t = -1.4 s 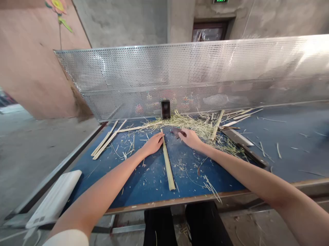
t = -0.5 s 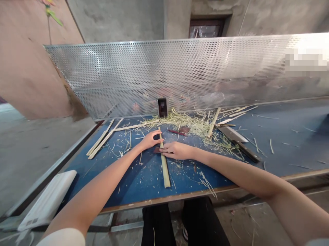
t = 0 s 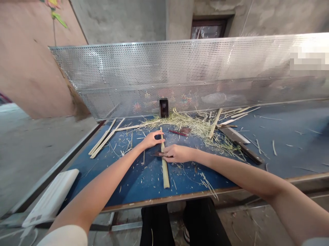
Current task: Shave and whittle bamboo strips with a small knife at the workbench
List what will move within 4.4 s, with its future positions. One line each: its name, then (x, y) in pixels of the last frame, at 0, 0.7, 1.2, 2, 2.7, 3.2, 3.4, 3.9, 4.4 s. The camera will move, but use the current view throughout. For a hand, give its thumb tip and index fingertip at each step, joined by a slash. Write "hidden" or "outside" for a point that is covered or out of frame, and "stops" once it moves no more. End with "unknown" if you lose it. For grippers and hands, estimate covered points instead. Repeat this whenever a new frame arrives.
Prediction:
dark brown sandpaper piece: (160, 154) (159, 147) (161, 154) (159, 154) (161, 146) (161, 147) (163, 150) (161, 147) (162, 151)
right hand: (163, 155)/(168, 160) (163, 154)/(166, 158) (163, 156)/(166, 159) (164, 158)/(163, 160) (165, 149)/(159, 148) (164, 151)/(162, 152) (165, 153)/(165, 156) (164, 151)/(159, 150) (164, 152)/(163, 154)

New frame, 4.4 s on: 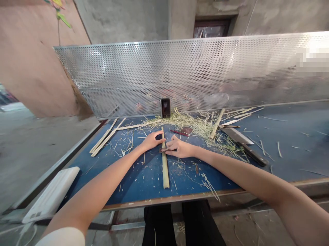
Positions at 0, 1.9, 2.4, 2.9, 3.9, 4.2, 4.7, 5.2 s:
dark brown sandpaper piece: (163, 150) (163, 147) (163, 147) (163, 147) (162, 150) (162, 157) (163, 150) (163, 158)
right hand: (165, 152)/(164, 154) (165, 151)/(164, 154) (164, 151)/(164, 154) (164, 152)/(161, 152) (165, 152)/(161, 153) (165, 158)/(169, 162) (166, 155)/(165, 158) (165, 158)/(173, 162)

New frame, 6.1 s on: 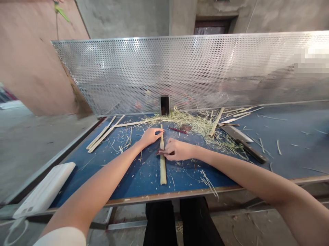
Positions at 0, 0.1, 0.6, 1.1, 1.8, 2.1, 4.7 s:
wide pale bamboo strip: (162, 153) (162, 153) (163, 153) (157, 146) (155, 144) (160, 149) (161, 153)
dark brown sandpaper piece: (161, 152) (162, 151) (165, 134) (169, 132) (170, 131) (169, 131) (167, 144)
left hand: (163, 133)/(164, 133) (163, 133)/(164, 133) (162, 131)/(160, 128) (159, 128)/(157, 132) (154, 118)/(159, 127) (160, 123)/(166, 129) (162, 128)/(166, 132)
right hand: (164, 154)/(172, 157) (164, 153)/(172, 156) (167, 138)/(173, 144) (171, 133)/(178, 139) (172, 132)/(171, 135) (171, 135)/(164, 130) (169, 138)/(161, 133)

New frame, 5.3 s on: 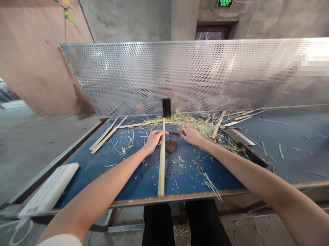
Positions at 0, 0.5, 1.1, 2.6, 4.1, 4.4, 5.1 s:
small red-handled knife: (176, 133) (181, 128) (178, 136) (176, 143) (172, 143) (170, 143) (173, 144)
left hand: (166, 131)/(169, 135) (166, 131)/(169, 136) (166, 131)/(168, 136) (167, 132)/(164, 138) (163, 129)/(161, 134) unknown
right hand: (181, 133)/(181, 135) (180, 127)/(182, 130) (175, 131)/(176, 136) (173, 142)/(170, 147) (174, 142)/(170, 147) (173, 143)/(175, 149) (173, 146)/(176, 152)

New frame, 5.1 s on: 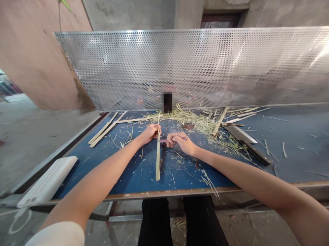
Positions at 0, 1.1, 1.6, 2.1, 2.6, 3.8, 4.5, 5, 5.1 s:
small red-handled knife: (171, 140) (169, 149) (167, 155) (168, 150) (168, 151) (174, 137) stops
left hand: (161, 124)/(159, 129) (160, 127)/(158, 129) (158, 127)/(156, 127) (157, 129)/(156, 127) (156, 130)/(156, 127) (162, 124)/(162, 128) stops
right hand: (172, 142)/(174, 148) (171, 147)/(174, 152) (170, 152)/(173, 157) (170, 150)/(173, 155) (169, 150)/(173, 155) (173, 132)/(172, 138) (173, 135)/(169, 140) stops

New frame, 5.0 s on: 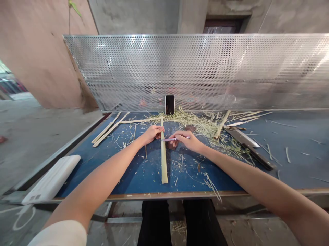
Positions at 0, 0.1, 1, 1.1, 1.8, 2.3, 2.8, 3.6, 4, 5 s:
wide pale bamboo strip: (163, 149) (163, 148) (163, 150) (164, 151) (165, 149) (165, 150) (155, 149) (153, 147) stops
small red-handled knife: (175, 139) (175, 139) (174, 137) (175, 137) (175, 146) (184, 121) (185, 126) (186, 127) (185, 123) (183, 124)
left hand: (166, 127)/(164, 132) (166, 127)/(163, 132) (167, 127)/(165, 133) (167, 128)/(165, 134) (167, 128)/(165, 133) (167, 129)/(167, 133) (170, 131)/(174, 132) (169, 132)/(173, 133) stops
right hand: (175, 135)/(170, 140) (175, 135)/(170, 139) (175, 134)/(170, 138) (175, 135)/(171, 139) (175, 141)/(173, 146) (187, 120)/(184, 122) (180, 127)/(178, 125) (182, 126)/(177, 125) (185, 122)/(181, 123) (185, 123)/(182, 124)

